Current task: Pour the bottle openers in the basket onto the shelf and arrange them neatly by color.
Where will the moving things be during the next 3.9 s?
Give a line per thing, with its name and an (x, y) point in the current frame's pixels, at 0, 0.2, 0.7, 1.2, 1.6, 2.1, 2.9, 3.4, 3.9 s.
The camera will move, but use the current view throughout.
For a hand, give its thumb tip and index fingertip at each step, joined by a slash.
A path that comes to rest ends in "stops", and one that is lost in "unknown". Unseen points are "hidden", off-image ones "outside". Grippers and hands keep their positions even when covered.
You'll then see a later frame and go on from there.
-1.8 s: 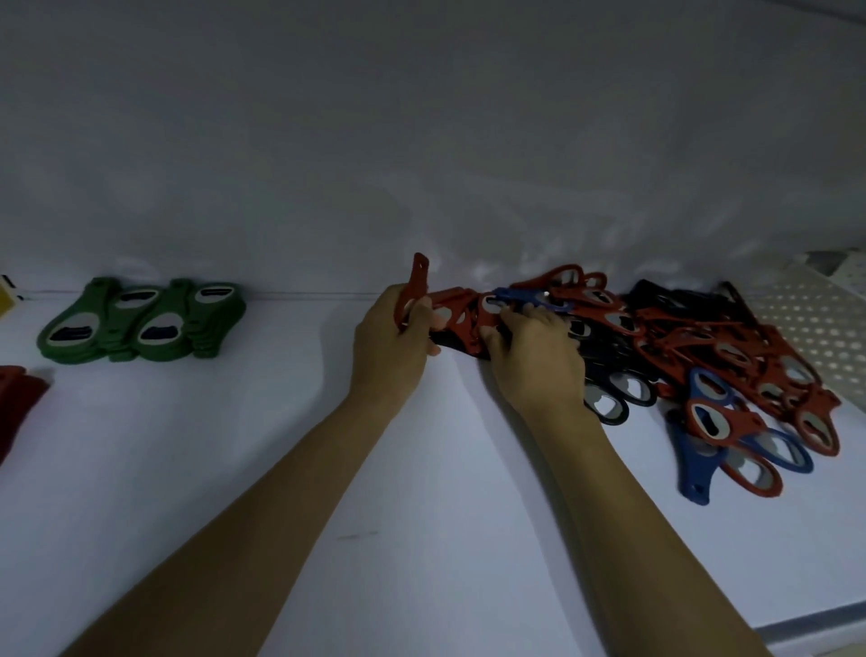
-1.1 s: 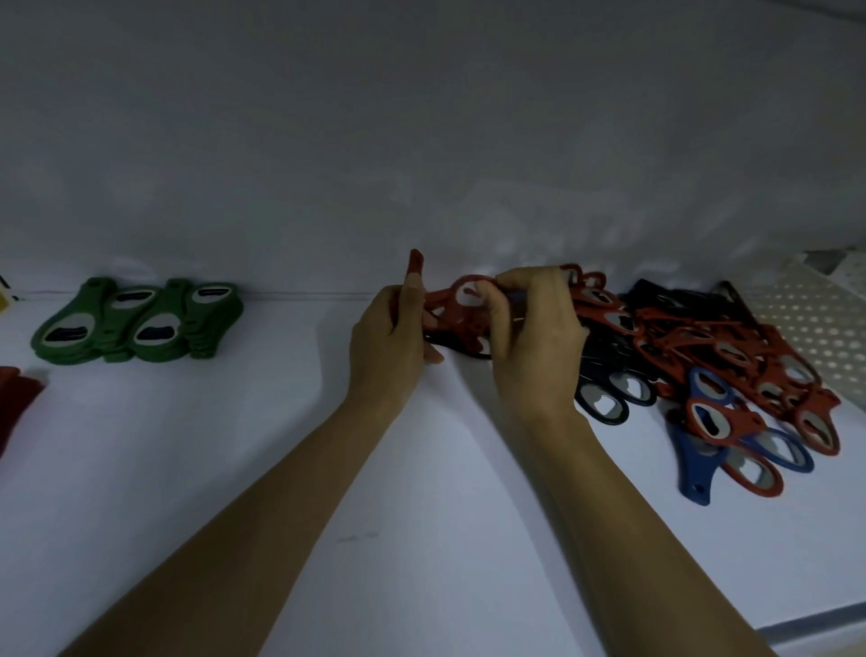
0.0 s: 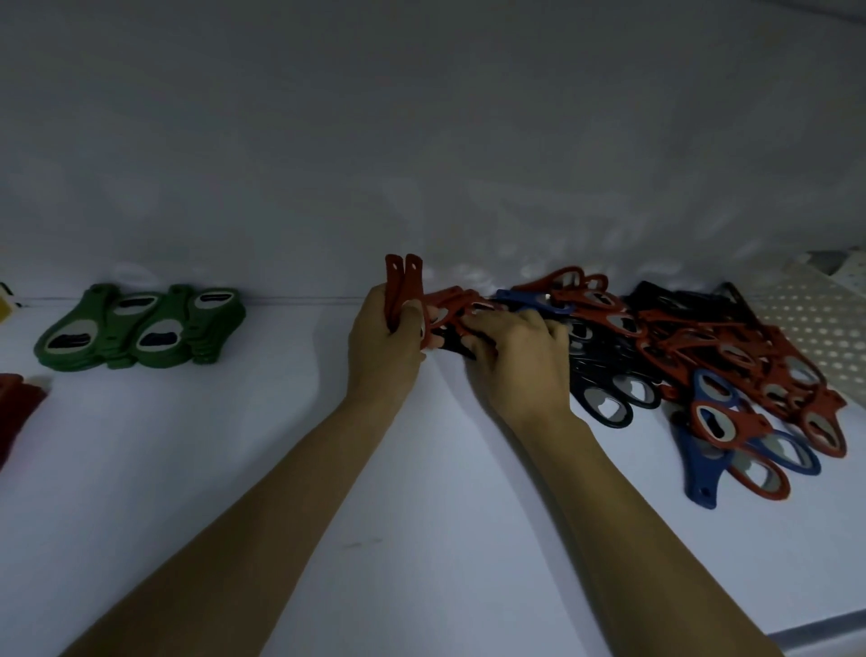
stack of red bottle openers: (405, 291) (401, 290) (438, 305) (392, 290) (392, 284) (366, 285) (417, 313) (452, 326) (461, 316)
left hand: (410, 296)/(413, 280) (412, 293)/(418, 286) (455, 303)/(453, 300) (385, 291)/(404, 283) (384, 273)/(401, 281) (391, 288)/(374, 269) (440, 299)/(451, 295) (467, 338)/(475, 326) (475, 348)/(456, 298)
right hand: (473, 330)/(464, 317) (495, 302)/(484, 291) (492, 299)/(496, 293) (491, 345)/(465, 317) (509, 302)/(495, 283) (422, 342)/(426, 309) (456, 309)/(442, 310) (421, 329)/(424, 298) (439, 301)/(428, 299)

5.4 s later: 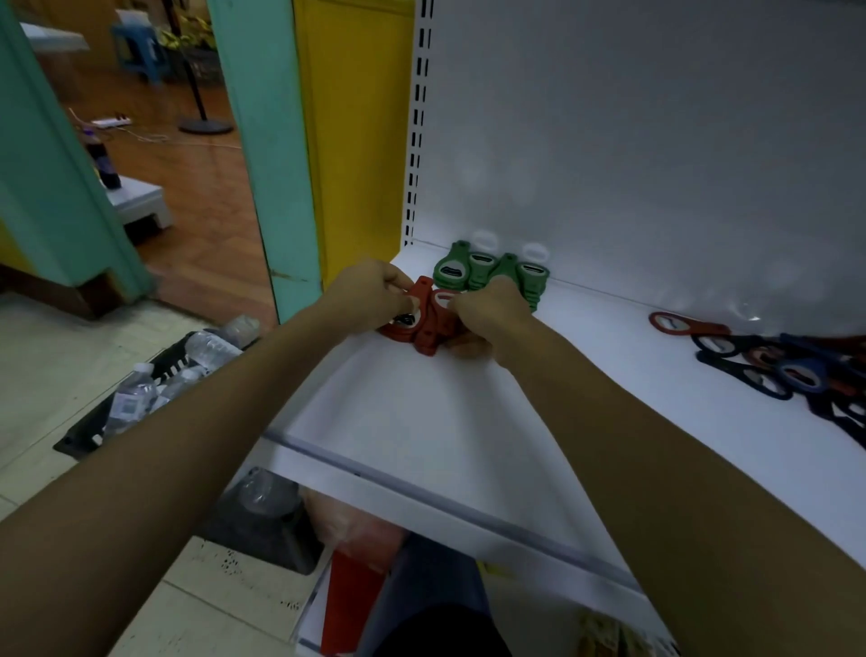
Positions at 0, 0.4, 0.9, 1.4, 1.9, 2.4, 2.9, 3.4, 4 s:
stack of red bottle openers: hidden hidden hidden (709, 325) (698, 335) (718, 301) (783, 350) (796, 355) (786, 349)
left hand: (418, 299)/(413, 284) (427, 304)/(418, 292) (463, 272)/(455, 249) (709, 360)/(732, 324) (694, 338)/(683, 325) (716, 315)/(705, 303) (788, 303)/(830, 350) (814, 373)/(838, 358) (813, 354)/(840, 346)
right hand: (438, 302)/(449, 311) (429, 314)/(450, 318) (506, 307)/(521, 300) (795, 402)/(816, 392) (786, 370)/(796, 356) (789, 384)/(779, 357) (832, 357)/(810, 354) outside outside

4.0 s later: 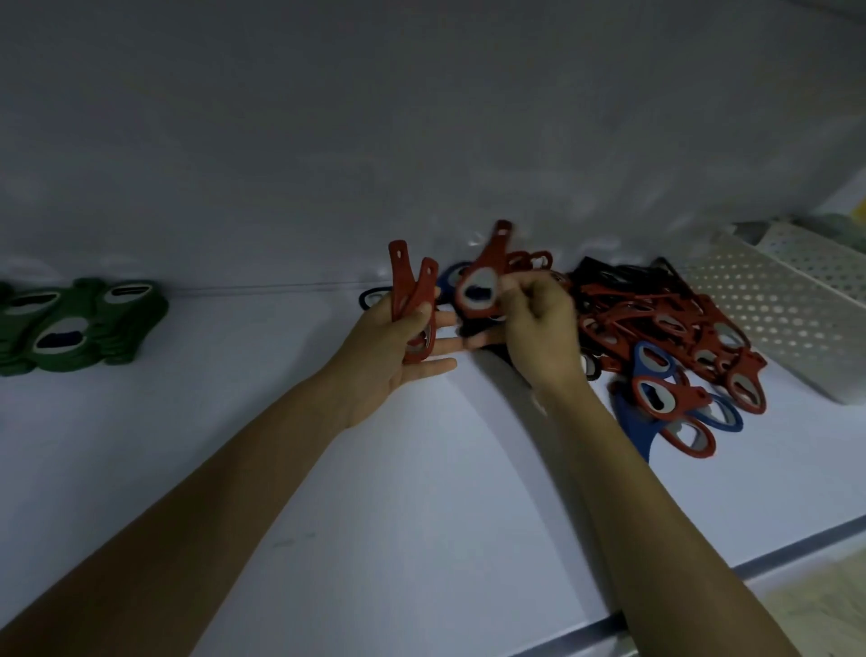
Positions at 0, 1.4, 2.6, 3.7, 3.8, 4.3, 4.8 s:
stack of red bottle openers: (413, 305) (498, 346) (476, 335) (496, 345) (490, 335) (135, 419) outside
left hand: (435, 302)/(451, 287) (509, 335)/(535, 333) (493, 325)/(509, 305) (495, 352)/(504, 334) (492, 358)/(483, 316) (169, 440)/(178, 431) outside
right hand: (502, 283)/(490, 289) (678, 343)/(672, 327) (610, 282)/(583, 301) (453, 320)/(441, 310) (460, 296)/(446, 308) (122, 396)/(121, 387) outside

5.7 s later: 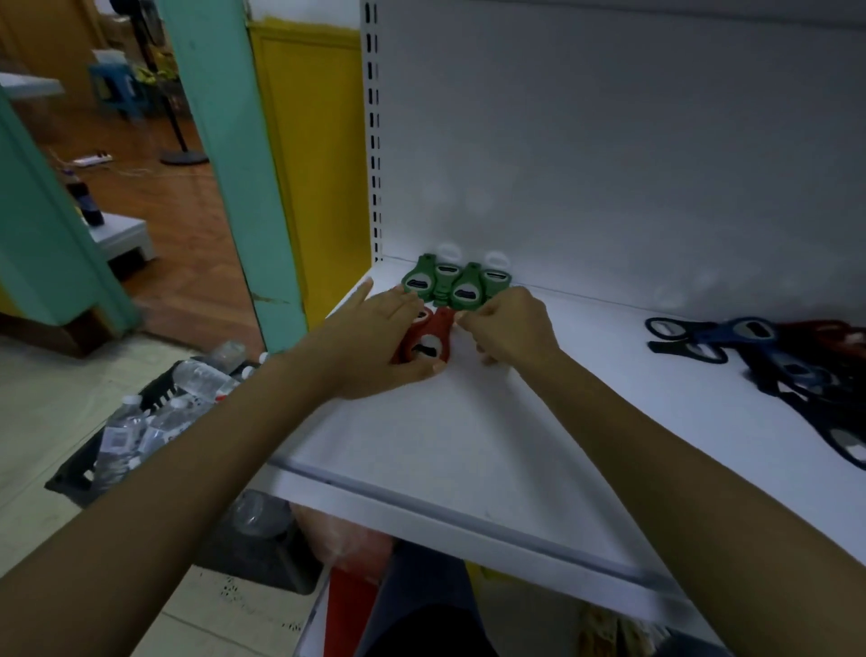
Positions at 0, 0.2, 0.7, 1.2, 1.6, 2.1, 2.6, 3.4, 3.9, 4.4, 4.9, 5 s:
stack of red bottle openers: hidden hidden hidden hidden outside outside outside (851, 387) (832, 387) (846, 394) (840, 388) (845, 393)
left hand: (447, 362)/(430, 298) (543, 374)/(533, 307) outside outside outside outside outside outside (859, 387)/outside outside outside outside
right hand: (459, 312)/(471, 328) (545, 332)/(555, 318) outside outside outside outside outside outside outside outside outside outside

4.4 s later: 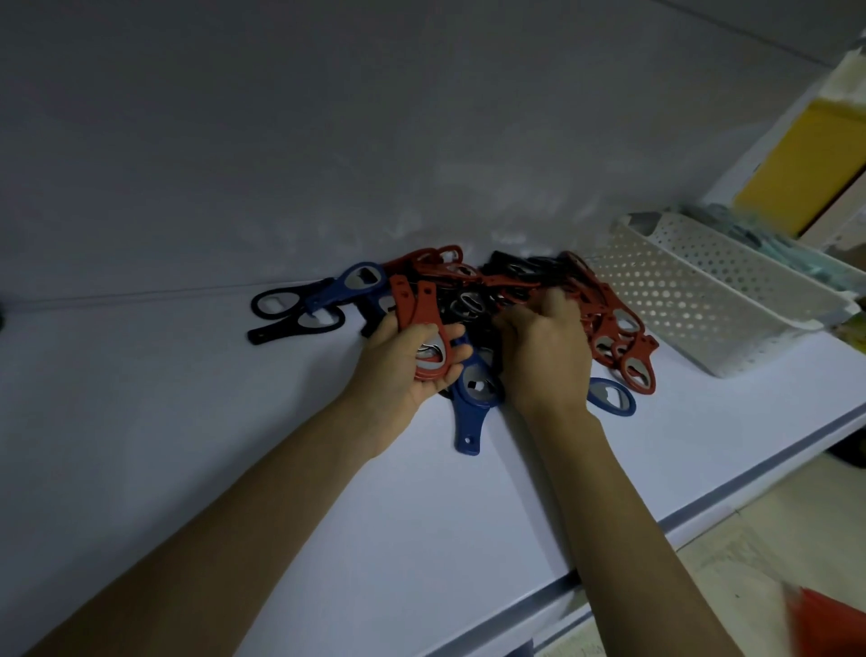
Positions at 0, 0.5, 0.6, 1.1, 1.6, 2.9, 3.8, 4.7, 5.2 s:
stack of red bottle openers: (422, 333) (419, 328) (426, 330) (425, 331) (428, 330) (419, 329) (434, 312) (417, 319) (329, 385)
left hand: (438, 325)/(446, 301) (432, 312)/(439, 294) (442, 327)/(441, 297) (442, 334)/(443, 299) (446, 325)/(447, 298) (414, 311)/(436, 306) (449, 330)/(446, 307) (435, 337)/(415, 310) (380, 390)/(307, 343)
right hand: (509, 318)/(513, 329) (468, 326)/(437, 322) (495, 321)/(467, 314) (527, 350)/(516, 338) (547, 281)/(529, 278) (534, 288)/(526, 302) (403, 327)/(421, 269) (396, 310)/(392, 293) (353, 356)/(344, 323)

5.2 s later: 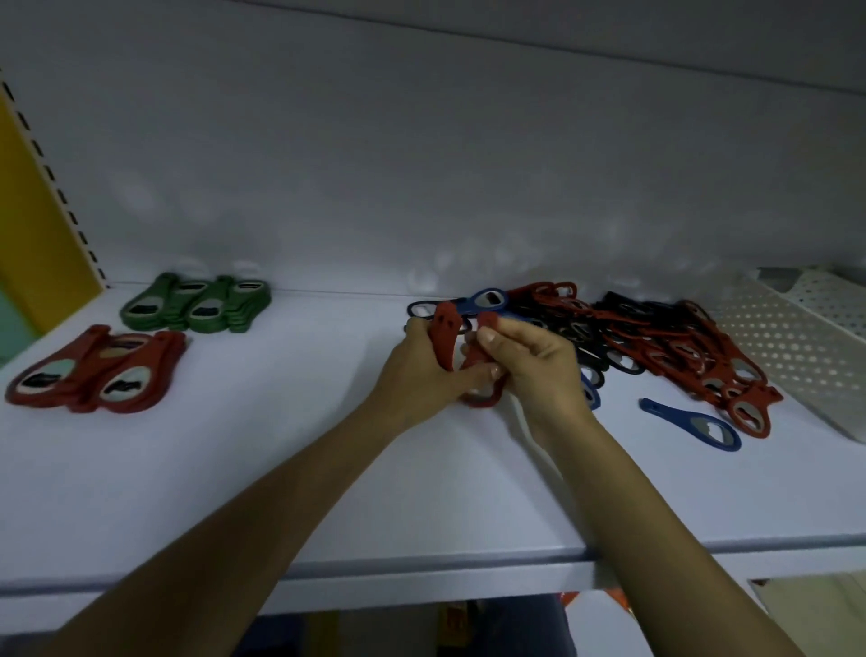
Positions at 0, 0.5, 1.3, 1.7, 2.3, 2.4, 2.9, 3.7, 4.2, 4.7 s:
stack of red bottle openers: (463, 355) (452, 344) (423, 346) (384, 332) (244, 360) (229, 361) (189, 370) (184, 371) (184, 371) hidden
left hand: (497, 368)/(448, 331) (466, 379)/(447, 343) (421, 366)/(404, 335) (385, 352)/(375, 337) (229, 334)/(212, 353) (204, 330)/(205, 330) (134, 381)/(146, 379) (129, 367)/(145, 356) (507, 384)/(518, 327) (599, 386)/(608, 346)
right hand: (481, 340)/(478, 318) (427, 346)/(462, 339) (390, 322)/(397, 349) (411, 288)/(389, 284) (233, 347)/(224, 324) (213, 349)/(220, 333) (191, 341)/(220, 352) (229, 339)/(242, 346) (538, 368)/(546, 344) (666, 385)/(663, 371)

